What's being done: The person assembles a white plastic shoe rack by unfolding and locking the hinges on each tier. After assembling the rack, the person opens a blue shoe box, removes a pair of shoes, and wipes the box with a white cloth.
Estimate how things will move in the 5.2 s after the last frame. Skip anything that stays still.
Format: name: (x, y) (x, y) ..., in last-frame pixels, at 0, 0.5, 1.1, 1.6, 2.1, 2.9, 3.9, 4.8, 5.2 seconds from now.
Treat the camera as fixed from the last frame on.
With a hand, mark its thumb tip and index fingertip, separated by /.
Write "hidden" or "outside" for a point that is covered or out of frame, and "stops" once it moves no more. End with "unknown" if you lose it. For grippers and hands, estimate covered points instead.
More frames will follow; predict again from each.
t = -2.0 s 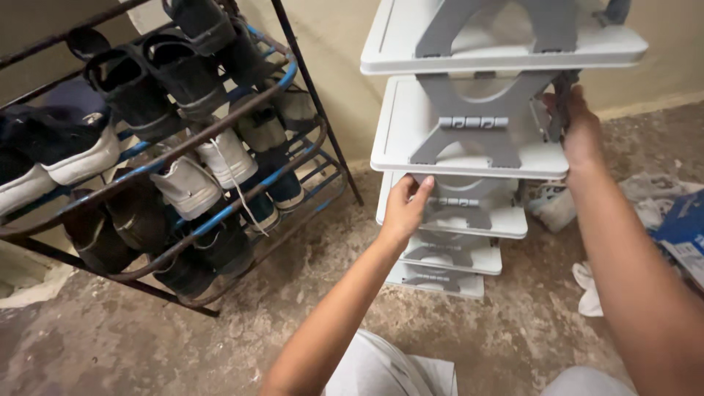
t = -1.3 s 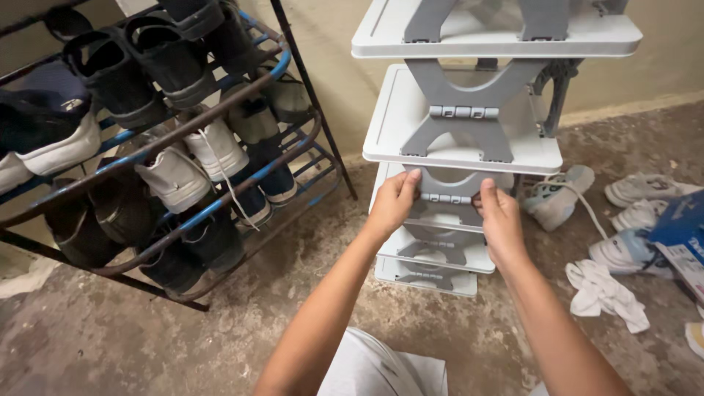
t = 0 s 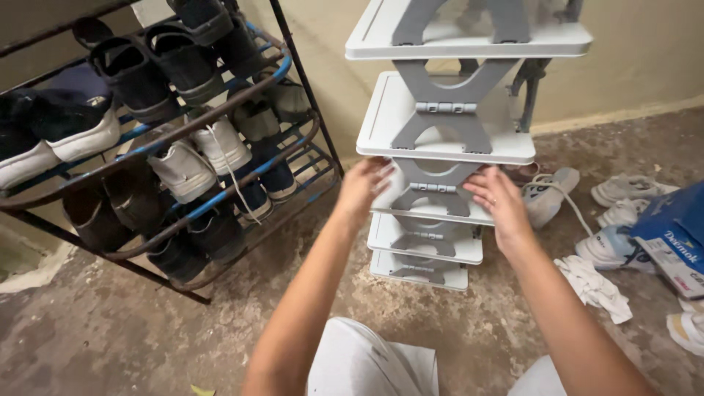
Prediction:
white plastic shoe rack: (443, 143) (467, 156) (475, 154) (457, 164) (474, 156) (470, 150) (479, 154) (482, 166) (496, 174)
left hand: (382, 171)/(386, 158) (391, 164)/(397, 171) (438, 146)/(444, 150) (404, 156)/(408, 167) (431, 159)/(432, 161) (444, 169)/(445, 173) (390, 133)/(377, 146) (439, 212)/(434, 217) (443, 210)/(445, 224)
right hand: (496, 170)/(477, 172) (556, 152)/(534, 162) (537, 138)/(538, 132) (524, 188)/(531, 172) (579, 130)/(562, 124) (586, 118)/(574, 119) (525, 155)/(531, 149) (554, 236)/(548, 232) (504, 232)/(489, 239)

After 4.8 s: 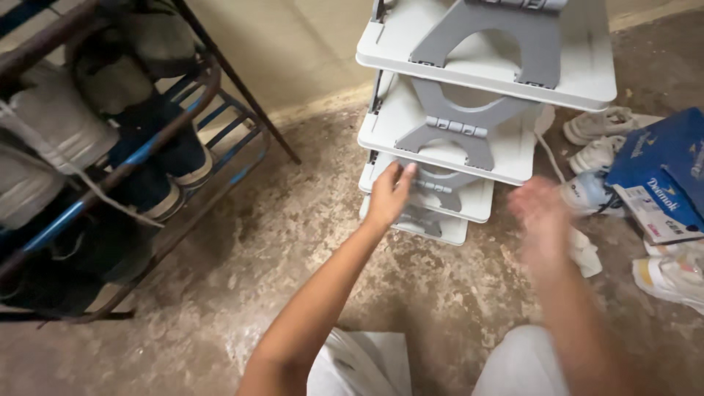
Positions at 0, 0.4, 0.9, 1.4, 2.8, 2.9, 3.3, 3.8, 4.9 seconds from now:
white plastic shoe rack: (462, 105) (478, 114) (474, 104) (469, 102) (479, 78) (478, 77) (483, 66) (441, 81) (458, 86)
left hand: (412, 166)/(406, 171) (416, 165)/(419, 180) (413, 163)/(414, 182) (410, 163)/(416, 173) (356, 66)/(376, 58) (343, 43)/(370, 51) (386, 54)/(400, 65) (374, 76)/(381, 92) (397, 167)/(386, 169)
right hand: (543, 187)/(535, 181) (487, 185)/(467, 191) (486, 182)/(467, 188) (478, 181)/(458, 188) (511, 161)/(539, 138) (512, 180)/(558, 162) (525, 166)/(525, 152) (500, 155)/(519, 141) (521, 137)/(521, 121)

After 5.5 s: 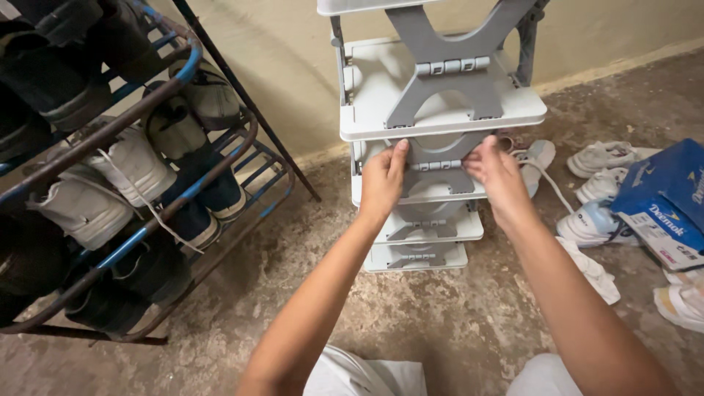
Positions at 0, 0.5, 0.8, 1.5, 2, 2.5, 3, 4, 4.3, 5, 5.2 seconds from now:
white plastic shoe rack: (438, 132) (438, 133) (427, 146) (434, 167) stops
left hand: (403, 143)/(400, 171) (405, 147)/(407, 177) (385, 207)/(386, 204) (398, 221)/(404, 233) (415, 229)/(410, 227) (415, 226)/(413, 221) (422, 232)/(405, 237) (424, 222)/(405, 236) (422, 222)/(408, 234) (423, 233)/(416, 225) (416, 224)/(415, 230)
right hand: (492, 140)/(466, 150) (490, 144)/(466, 157) (484, 215)/(468, 216) (461, 221)/(448, 232) (447, 227)/(444, 233) (443, 230)/(442, 224) (434, 234)/(438, 223) (432, 233)/(449, 211) (430, 232)/(448, 209) (426, 233)/(438, 219) (432, 235)/(434, 222)

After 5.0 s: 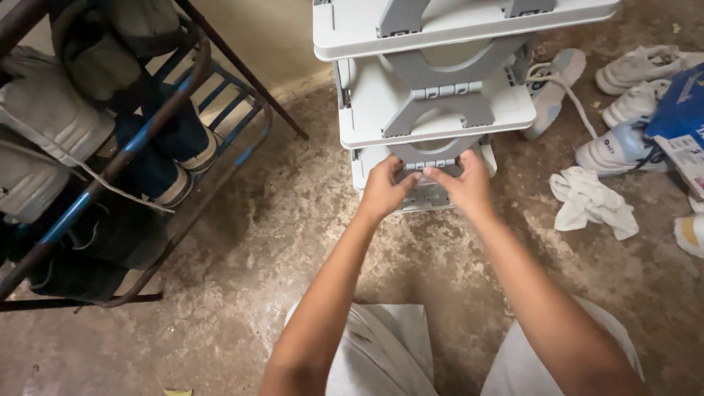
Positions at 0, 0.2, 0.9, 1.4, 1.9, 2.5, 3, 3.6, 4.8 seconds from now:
white plastic shoe rack: (440, 90) (439, 90) (439, 89) (441, 91) (428, 38) (433, 30) (422, 24) (393, 54) outside
left hand: (424, 170)/(415, 161) (415, 160)/(415, 166) (423, 167)/(411, 156) (423, 166)/(411, 162) (380, 142)/(333, 131) (359, 118)/(321, 110) (406, 145)/(356, 135) (328, 120)/(319, 105) (326, 97)/(332, 106)
right hand: (428, 169)/(441, 152) (434, 171)/(436, 156) (444, 170)/(443, 153) (443, 169)/(443, 156) (556, 84)/(547, 83) (436, 171)/(425, 171) (560, 51)/(545, 57) (469, 124)/(458, 131) (418, 34)/(413, 39)

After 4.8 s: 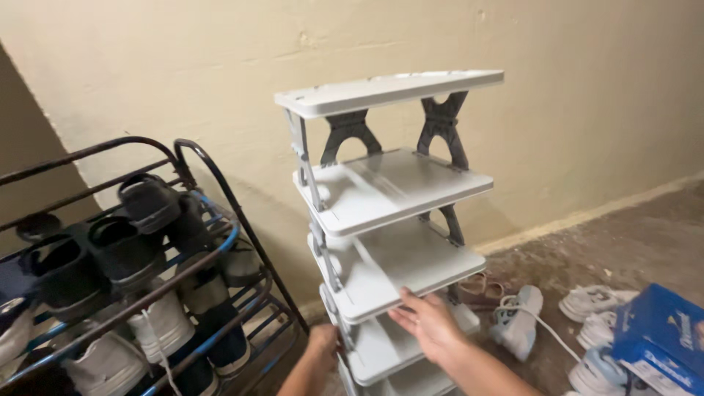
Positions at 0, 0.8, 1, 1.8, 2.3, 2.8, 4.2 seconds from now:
white plastic shoe rack: (394, 247) (371, 263) (394, 322) stops
blue shoe box: (662, 341) (662, 341) (662, 341) outside outside (650, 373) outside
left hand: (337, 331)/(343, 339) (372, 365)/(342, 377) outside/(499, 374) outside (660, 308)/(654, 308) (566, 333)/(569, 337) (482, 382)/outside
right hand: (404, 291)/(401, 293) (619, 339)/(611, 327) (684, 317)/(695, 301) outside outside outside outside

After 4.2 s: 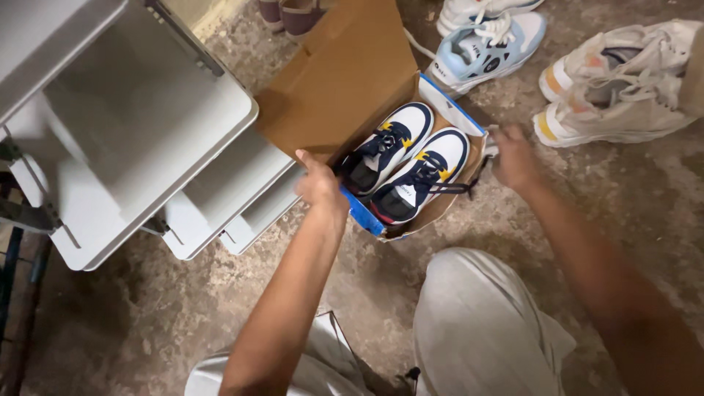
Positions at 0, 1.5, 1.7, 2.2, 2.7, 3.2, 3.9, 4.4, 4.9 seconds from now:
blue shoe box: (401, 160) (404, 175) (410, 168) (401, 170) (400, 177) (409, 163) (409, 163) (410, 178) (421, 161)
white cloth: hidden (455, 125) (406, 146) (456, 102) (434, 105) (367, 168) (479, 120) (449, 110) (390, 147)
left hand: (305, 149)/(319, 165) (367, 192)/(334, 171) (363, 197)/(333, 171) (365, 193)/(335, 171) (364, 194)/(333, 172) (352, 195)/(328, 170) (393, 175)/(364, 142) (385, 179)/(360, 147) (390, 186)/(348, 154)
right hand: (496, 161)/(488, 135) (421, 137)/(433, 102) (379, 160)/(378, 124) (435, 107)/(445, 77) (416, 120)/(411, 98) (357, 191)/(337, 161) (459, 114)/(457, 88) (426, 134)/(420, 102) (383, 167)/(369, 145)

